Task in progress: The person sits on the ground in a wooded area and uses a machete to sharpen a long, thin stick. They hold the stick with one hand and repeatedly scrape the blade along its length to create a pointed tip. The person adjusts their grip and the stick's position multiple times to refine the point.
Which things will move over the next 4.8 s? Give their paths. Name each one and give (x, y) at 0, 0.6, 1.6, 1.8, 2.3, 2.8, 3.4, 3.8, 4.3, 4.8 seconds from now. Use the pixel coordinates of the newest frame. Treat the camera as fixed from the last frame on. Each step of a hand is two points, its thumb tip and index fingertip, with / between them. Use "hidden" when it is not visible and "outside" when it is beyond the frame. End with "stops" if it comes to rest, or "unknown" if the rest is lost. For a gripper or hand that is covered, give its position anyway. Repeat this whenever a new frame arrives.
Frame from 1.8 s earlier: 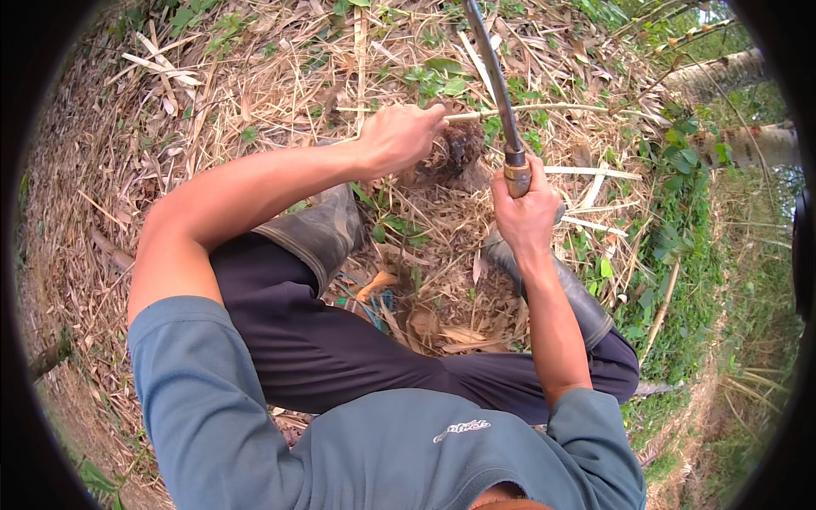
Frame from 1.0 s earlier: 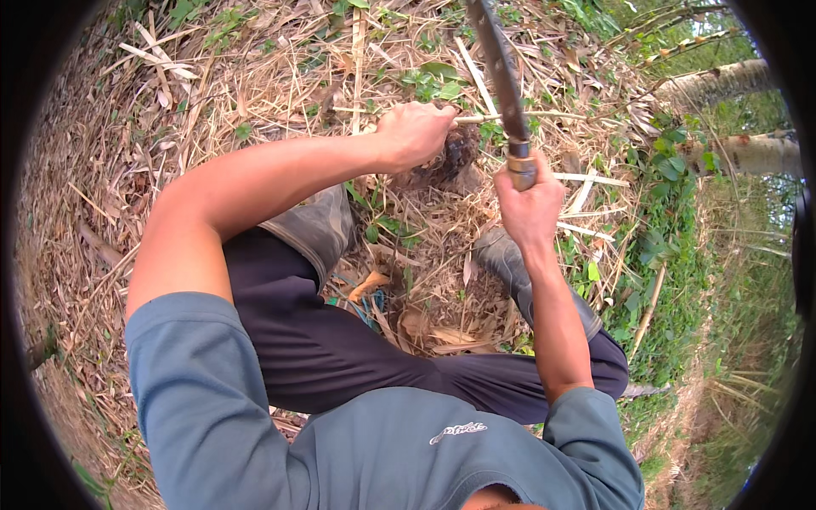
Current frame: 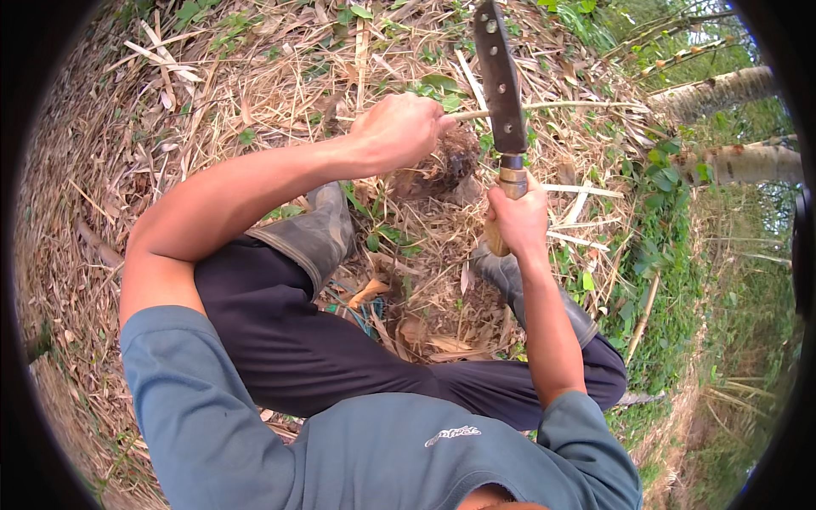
machete with perforated blade: (505, 115) (482, 148) (465, 134) (473, 123) (533, 80) (479, 122) (522, 176) (538, 140) (560, 151) (570, 183)
long thin stick: (453, 117) (436, 135) (442, 149) (433, 142) (430, 139) (362, 153) (343, 125) (357, 135) (344, 150) (385, 169)
left hand: (449, 117)/(424, 126) (432, 142)/(412, 140) (433, 151)/(420, 148) (436, 149)/(419, 153) (430, 139)/(415, 146) (421, 137)/(406, 138) (441, 129)/(425, 127) (472, 164)/(452, 154) (486, 202)/(481, 186) (426, 192)/(425, 178)
right hand: (493, 187)/(496, 184) (491, 217)/(501, 208) (480, 192)/(494, 185) (485, 192)/(490, 192) (513, 162)/(522, 154) (488, 182)/(495, 181) (504, 241)/(507, 239) (502, 208)/(515, 201) (518, 196)/(520, 197) (534, 218)/(537, 223)

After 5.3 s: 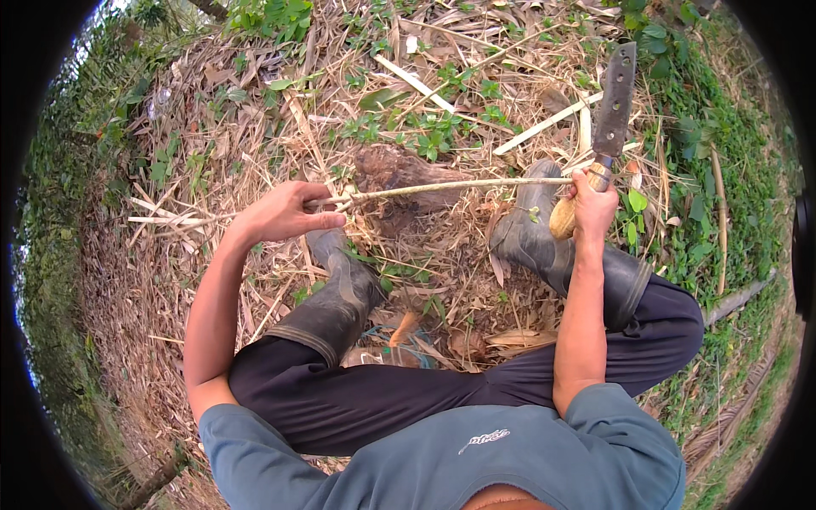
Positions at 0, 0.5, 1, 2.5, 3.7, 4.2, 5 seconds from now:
machete with perforated blade: (611, 125) (599, 121) (547, 111) (560, 129) (497, 176) (492, 169) (492, 172)
long thin stick: (351, 198) (323, 168) (313, 162) (313, 110) (209, 104) hidden hidden
thin branch stick: (474, 66) (474, 66) (474, 66) (474, 66) (474, 66) (471, 64) (425, 36)
left hand: (344, 222)/(322, 211) (324, 185)/(290, 174) (311, 167)/(290, 161) (257, 163)/(254, 179) (169, 183)/(157, 177) (394, 106)/(393, 99) (349, 68)/(345, 84)
right hand: (576, 169)/(581, 171) (564, 169)/(570, 169) (534, 182)/(552, 175) (546, 177)/(546, 185) (494, 216)/(506, 218) (493, 219)/(503, 222) (486, 218)/(500, 216)

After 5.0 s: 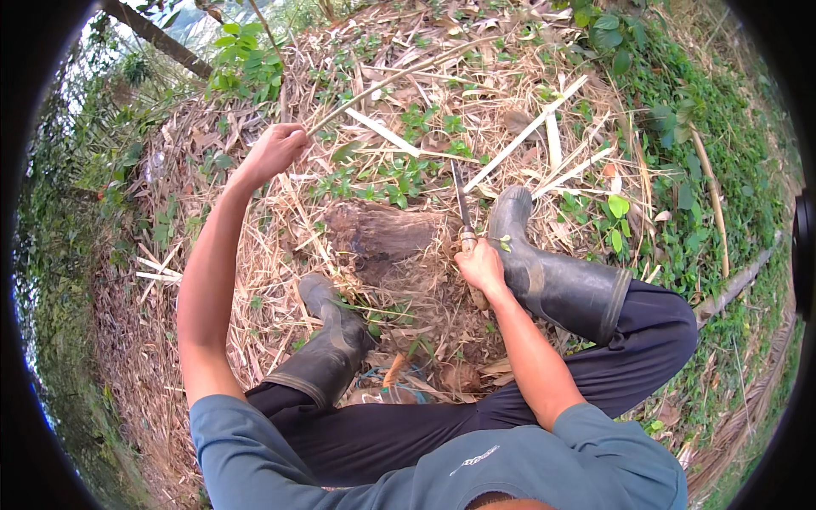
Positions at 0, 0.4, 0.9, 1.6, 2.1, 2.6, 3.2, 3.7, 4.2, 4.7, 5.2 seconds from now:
machete with perforated blade: (463, 208) (463, 205) (469, 206) (371, 171) (361, 206) (362, 211) (354, 179) (409, 90) (350, 201) (318, 186) (352, 191)
thin branch stick: (383, 83) (265, 138) (270, 200) (334, 263) (318, 250) (290, 269) (307, 255) (305, 263) (303, 267) stops
left hand: (306, 135)/(306, 150) (250, 231)/(248, 249) (261, 297)/(254, 318) (292, 340)/(283, 357) (287, 347)/(283, 362) (309, 286)/(314, 299) (329, 263)/(323, 270) stops
right hand: (462, 255)/(478, 249) (463, 253)/(479, 246) (473, 246)/(475, 249) (397, 247)/(405, 229) (390, 268)/(400, 248) (397, 274)/(406, 253) (391, 259)/(397, 234) (369, 222)/(375, 192) (395, 256)/(402, 241) (376, 248)/(381, 237) (384, 250)/(390, 239)

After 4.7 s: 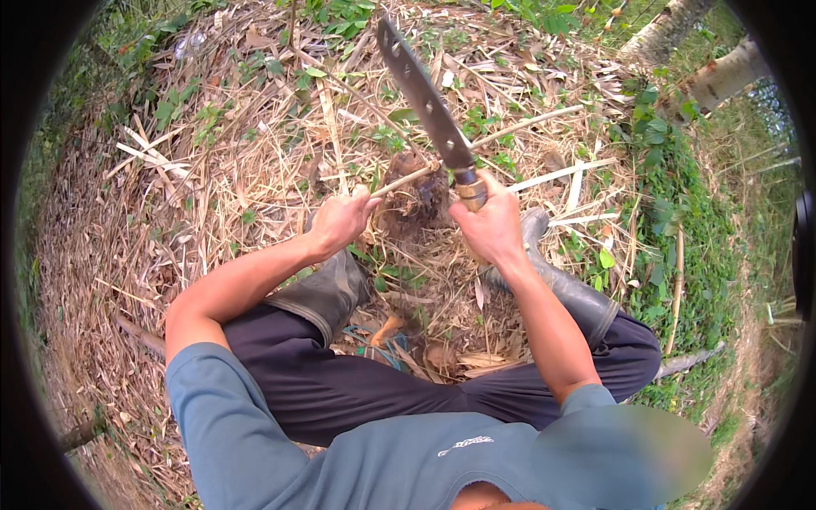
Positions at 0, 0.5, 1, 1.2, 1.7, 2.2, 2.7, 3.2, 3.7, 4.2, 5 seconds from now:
machete with perforated blade: (436, 121) (444, 144) (429, 143) (462, 147) (427, 144) (442, 143) (451, 142) (456, 143) (521, 182) (474, 152) (444, 149)
thin branch stick: (405, 180) (406, 175) (403, 179) (405, 179) (388, 182) (411, 174) (399, 171) (357, 182) (414, 155) (433, 155) (425, 164)
left hand: (377, 201)/(363, 204) (379, 196)/(363, 200) (379, 195)/(360, 200) (381, 198)/(364, 201) (377, 199)/(363, 203) (396, 198)/(383, 201) (393, 180)/(375, 192) (394, 183)/(371, 187) (400, 172)/(388, 193) (407, 172)/(397, 182) (406, 178)/(393, 201)
right hand: (461, 198)/(468, 191) (448, 206)/(453, 200) (453, 206)/(466, 198) (462, 199)/(465, 198) (455, 209)/(459, 195) (462, 204)/(470, 201) (468, 204)/(469, 203) (477, 202)/(475, 197) (505, 246)/(509, 241) (494, 226)/(501, 216) (479, 200)/(487, 182)

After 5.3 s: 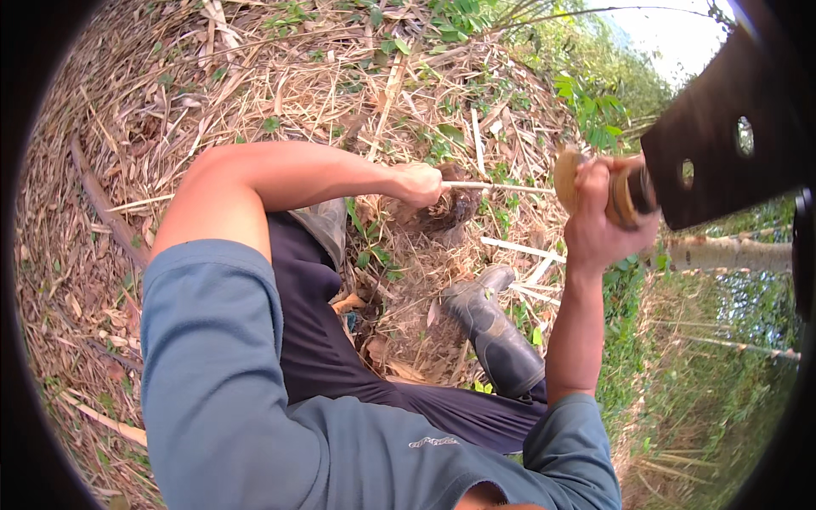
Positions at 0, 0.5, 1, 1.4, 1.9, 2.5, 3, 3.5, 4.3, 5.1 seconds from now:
machete with perforated blade: (714, 147) (526, 191) (519, 234) (496, 210) (513, 222) (524, 223) (534, 243) (530, 214) (480, 180) (494, 186)
thin branch stick: (459, 185) (430, 184) (443, 190) (451, 194) (437, 126) (441, 159) (439, 186) (430, 174) (421, 190) (420, 193)
left hand: (446, 186)/(428, 194) (435, 190)/(417, 188) (441, 196)/(423, 190) (451, 200)/(434, 192) (471, 93)/(465, 106) (399, 88)/(398, 93) (384, 111)/(371, 90) (413, 173)/(395, 167) (417, 194)/(402, 190) (420, 199)/(402, 204)
right hand: (577, 170)/(591, 164) (505, 250)/(506, 250) (497, 283)/(500, 283) (485, 262)/(490, 264) (485, 261)/(486, 263) (492, 245)/(479, 246) (499, 253)/(500, 253) (503, 243)/(505, 247) (486, 237)/(498, 231) (503, 236)/(507, 237)

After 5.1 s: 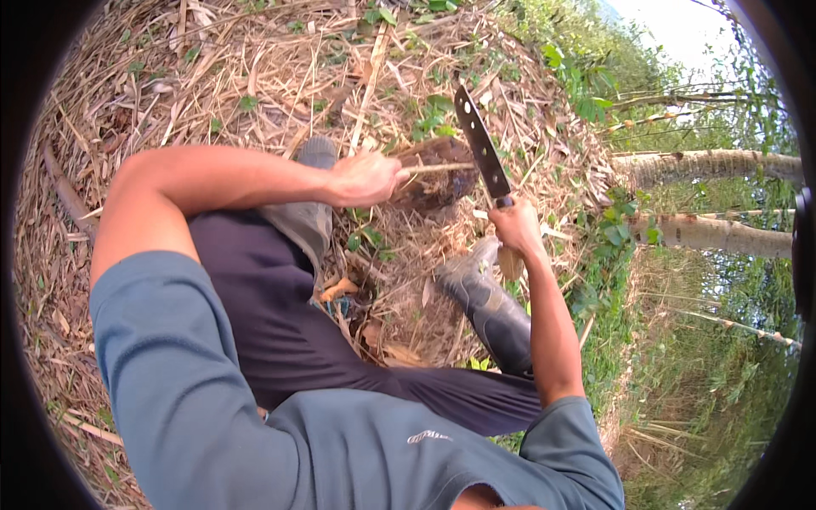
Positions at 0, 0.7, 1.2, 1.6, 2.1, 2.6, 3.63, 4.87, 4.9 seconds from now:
machete with perforated blade: (486, 159) (536, 214) (528, 204) (480, 178) (486, 162) (483, 162) (571, 176) (474, 231) (469, 230)
thin branch stick: (408, 170) (400, 197) (432, 215) (426, 168) (436, 168) (438, 164) (429, 161) (326, 139) (323, 142)
left hand: (409, 176)/(388, 182) (392, 197)/(375, 187) (408, 211)/(392, 201) (424, 168)/(399, 173) (436, 165)/(407, 178) (441, 159)/(414, 177) (423, 162)/(404, 169) (317, 146)/(318, 136) (314, 149)/(314, 139)
right hand: (497, 212)/(500, 213) (490, 257)/(491, 253) (486, 249)/(483, 243) (480, 231)/(485, 230) (486, 220)/(495, 219) (487, 217)/(496, 216) (525, 223)/(523, 223) (446, 262)/(452, 257) (443, 262)/(449, 256)

